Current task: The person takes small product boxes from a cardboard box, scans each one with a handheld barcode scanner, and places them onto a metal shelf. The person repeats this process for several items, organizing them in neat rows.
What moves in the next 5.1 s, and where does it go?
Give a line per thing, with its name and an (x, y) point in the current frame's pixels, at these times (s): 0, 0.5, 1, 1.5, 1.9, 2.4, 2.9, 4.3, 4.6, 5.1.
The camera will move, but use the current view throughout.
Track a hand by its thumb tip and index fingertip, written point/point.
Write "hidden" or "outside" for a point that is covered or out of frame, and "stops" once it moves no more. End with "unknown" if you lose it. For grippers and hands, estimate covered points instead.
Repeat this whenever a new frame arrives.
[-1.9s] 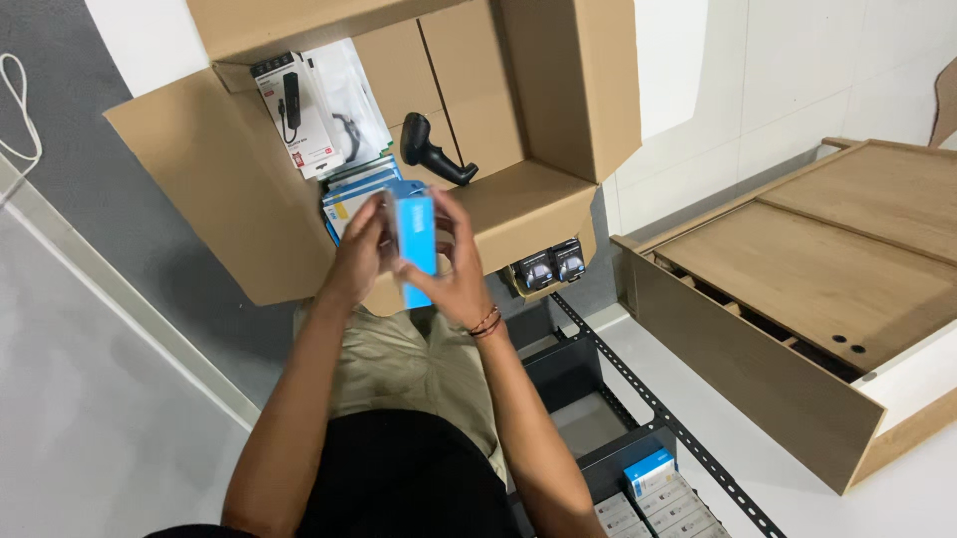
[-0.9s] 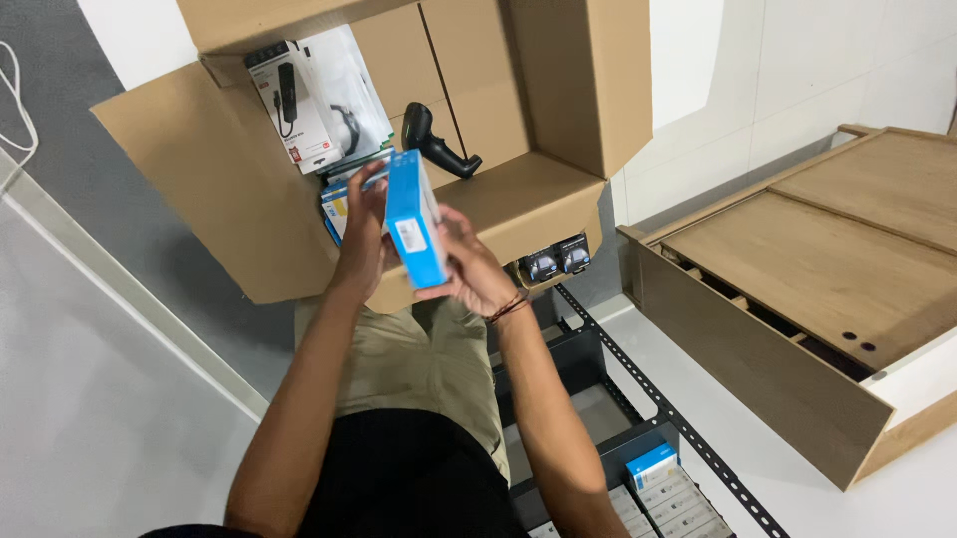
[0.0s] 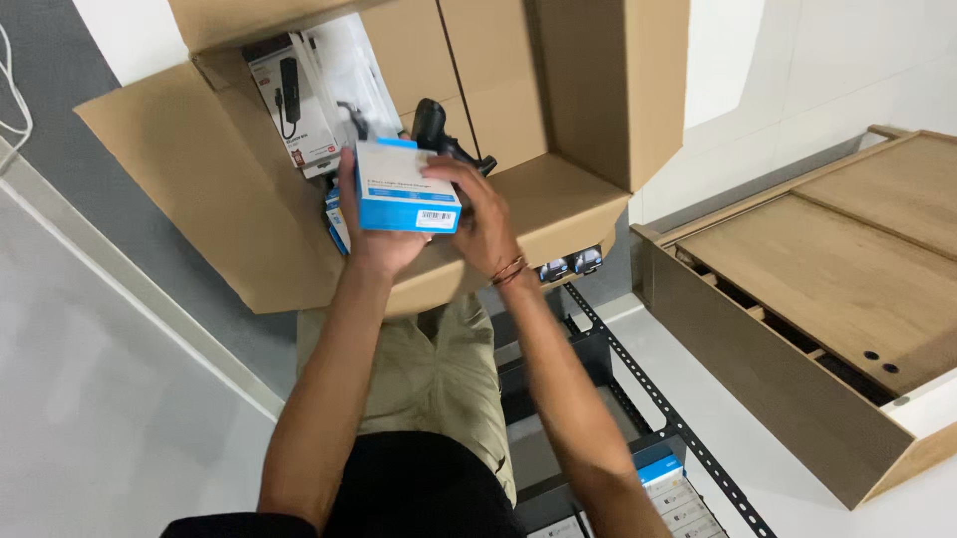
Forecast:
blue and white Anker charger box: (405, 187) (370, 189) (372, 188) (377, 178) (408, 187) (402, 191) (389, 199) (373, 173) (394, 173) (536, 273)
black handheld barcode scanner: (443, 138) (438, 147) (451, 138) (484, 272) (486, 352) (467, 376) (467, 373) (423, 120) stops
left hand: (343, 151)/(395, 134) (310, 150)/(352, 124) (312, 157)/(361, 136) (312, 159)/(372, 136) (344, 170)/(400, 154) (335, 176)/(391, 157) (322, 182)/(378, 161) (315, 132)/(389, 114) (364, 123)/(422, 140) (530, 228)/(572, 222)
right hand: (447, 214)/(429, 166) (461, 163)/(456, 139) (453, 169)/(466, 137) (454, 277)/(460, 307) (452, 351)/(453, 392) (434, 373)/(441, 415) (435, 367)/(442, 408) (430, 142)/(443, 126) (459, 134)/(463, 103) (519, 336)/(577, 284)

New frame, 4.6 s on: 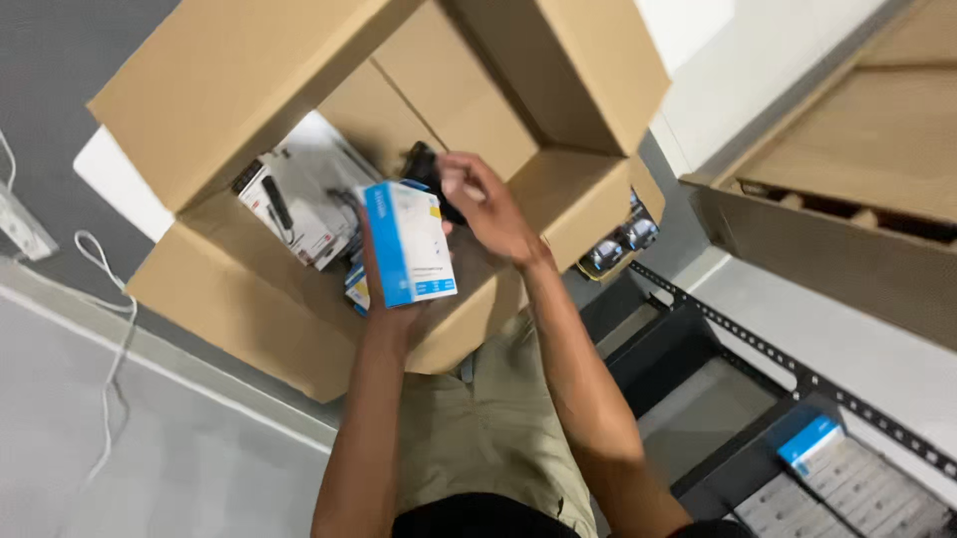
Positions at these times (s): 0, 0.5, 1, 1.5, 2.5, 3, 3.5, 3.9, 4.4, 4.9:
blue and white Anker charger box: (408, 242) (563, 286) (662, 438) (739, 479) (824, 464) (817, 464) (818, 461) (804, 452) stops
left hand: (362, 212)/(422, 202) (547, 249)/(592, 223) (678, 427)/(685, 395) (751, 479)/(768, 459) (813, 453)/(839, 439) (800, 452)/(829, 439) (801, 445)/(829, 429) (805, 431)/(823, 432) (752, 361)/(763, 353) (403, 295)/(402, 277)
right hand: (448, 185)/(442, 155) (572, 366)/(618, 288) (646, 484)/(705, 467) (704, 497)/(765, 516) (796, 472)/(829, 485) (791, 474)/(815, 482) (794, 471)/(824, 481) (843, 529)/(839, 519) (761, 397)/(734, 391) (463, 309)/(457, 303)

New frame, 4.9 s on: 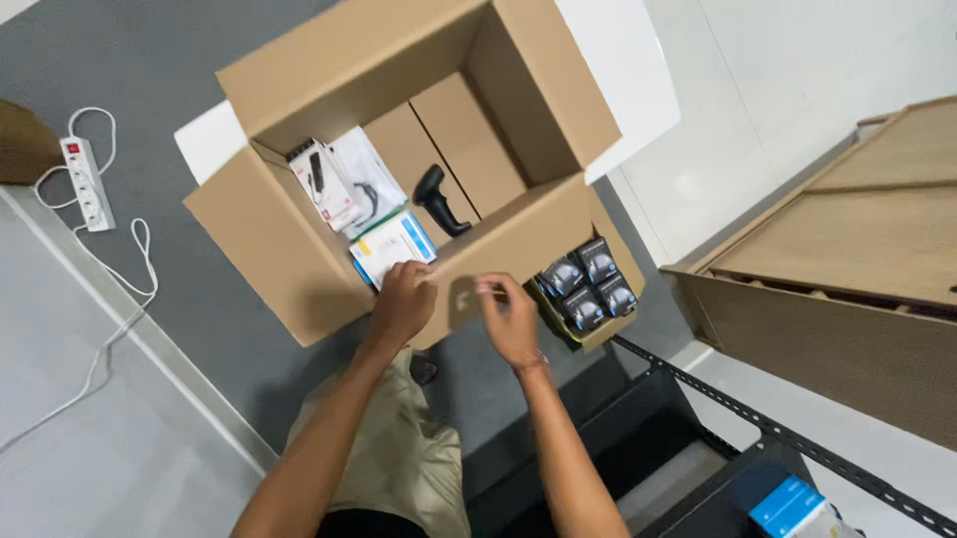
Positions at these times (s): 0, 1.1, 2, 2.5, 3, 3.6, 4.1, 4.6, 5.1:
blue and white Anker charger box: (392, 250) (403, 217) (437, 192) (434, 199) (412, 197) (453, 220) (450, 254) (428, 228) (414, 210)
left hand: (435, 277)/(435, 269) (359, 235)/(349, 218) (403, 218)/(413, 176) (392, 178)/(433, 184) (369, 156)/(369, 157) (400, 197)/(374, 150) (402, 250)/(428, 229) (403, 226)/(419, 215) (378, 196)/(397, 199)
right hand: (483, 281)/(479, 278) (422, 225)/(452, 201) (449, 231)/(463, 194) (432, 235)/(468, 204) (459, 203)/(454, 185) (502, 213)/(450, 230) (484, 242)/(466, 233) (457, 204)/(454, 190) (427, 169)/(439, 177)

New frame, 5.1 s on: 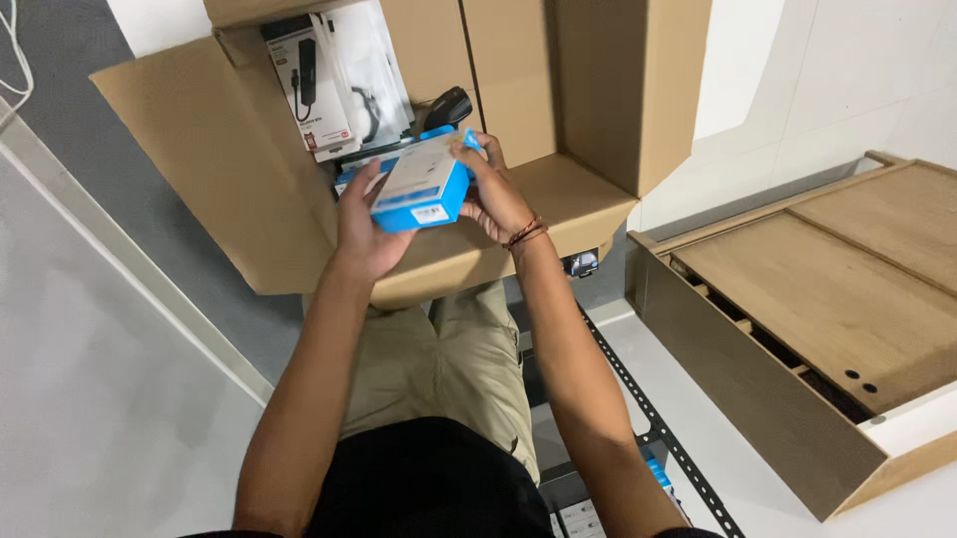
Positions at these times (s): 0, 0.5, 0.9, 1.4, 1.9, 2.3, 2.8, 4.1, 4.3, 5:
blue and white Anker charger box: (422, 182) (393, 168) (377, 166) (380, 178) (371, 177) (390, 158) (393, 155) (380, 168) (390, 167) (398, 160)
black handheld barcode scanner: (446, 114) (446, 114) (455, 121) (456, 114) (498, 194) (491, 295) (460, 329) (455, 97) (432, 97) (431, 101)
left hand: (382, 158)/(403, 157) (339, 134)/(395, 129) (318, 138)/(368, 134) (322, 159)/(377, 137) (303, 155)/(353, 135) (321, 144)/(374, 125) (316, 131)/(385, 125) (334, 151)/(385, 129) (338, 152)/(389, 129) (353, 139)/(408, 118)
right hand: (457, 142)/(464, 141) (432, 152)/(432, 150) (453, 142)/(477, 131) (433, 131)/(471, 118) (477, 198)/(467, 226) (464, 303)/(453, 323) (436, 337)/(433, 353) (439, 133)/(462, 116) (437, 125)/(444, 107) (462, 123)/(462, 115)

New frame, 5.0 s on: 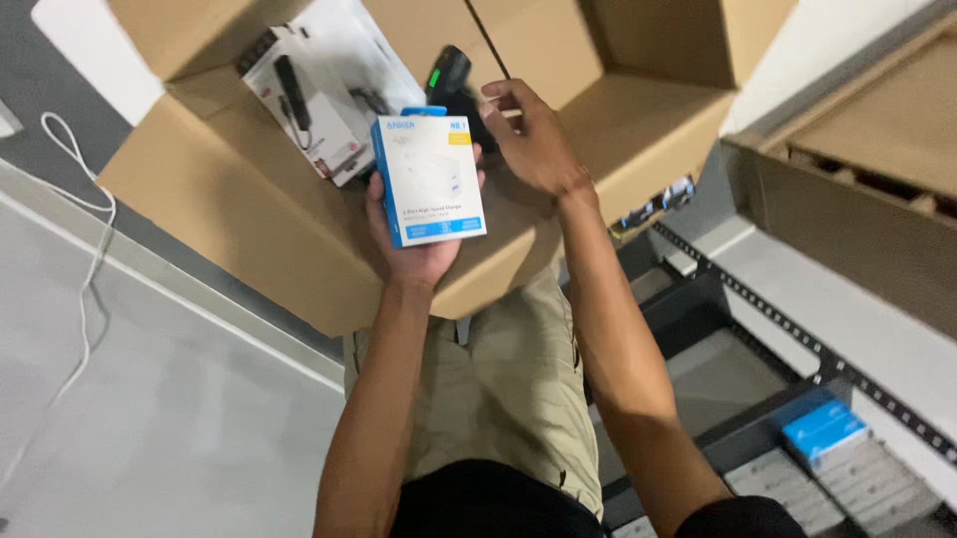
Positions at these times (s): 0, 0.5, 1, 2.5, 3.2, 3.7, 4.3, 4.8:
blue and white Anker charger box: (429, 178) (586, 241) (669, 440) (833, 449) (830, 449) (831, 447) (835, 439) (835, 439)
left hand: (375, 175)/(425, 127) (542, 219)/(566, 203) (690, 445)/(701, 418) (810, 455)/(857, 444) (797, 456)/(847, 441) (800, 452)/(847, 436) (720, 355)/(724, 340) (524, 242)/(522, 221)
right hand: (486, 108)/(484, 97) (625, 313)/(648, 271) (635, 462)/(685, 464) (803, 453)/(834, 471) (803, 458)/(837, 476) (800, 449)/(843, 477) (739, 399)/(752, 392) (602, 296)/(595, 281)

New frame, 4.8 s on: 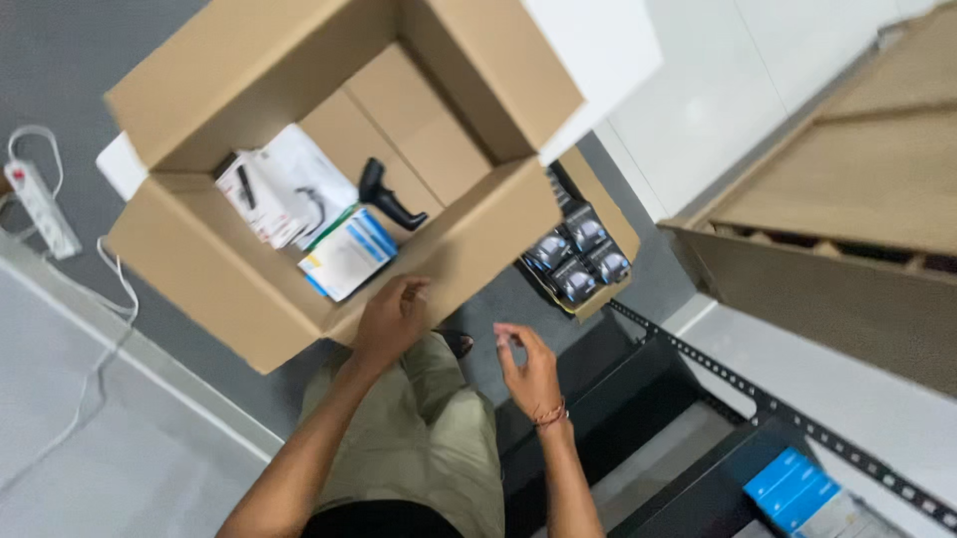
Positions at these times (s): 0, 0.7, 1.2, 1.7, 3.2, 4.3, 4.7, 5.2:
blue and white Anker charger box: (347, 257) (347, 257) (346, 260) (360, 246) (386, 276) (255, 263) (225, 253) (288, 236)
left hand: (423, 294)/(428, 282) (366, 263)/(350, 246) (365, 268)/(349, 254) (362, 273)/(366, 271) (391, 316)/(373, 276) (208, 282)/(205, 223) (155, 272)/(142, 199) (240, 280)/(210, 201)
right hand: (500, 339)/(493, 327) (369, 250)/(365, 212) (366, 254)/(368, 221) (368, 239)/(374, 206) (373, 308)/(413, 241) (283, 294)/(287, 220) (203, 322)/(272, 208) (321, 212)/(311, 196)

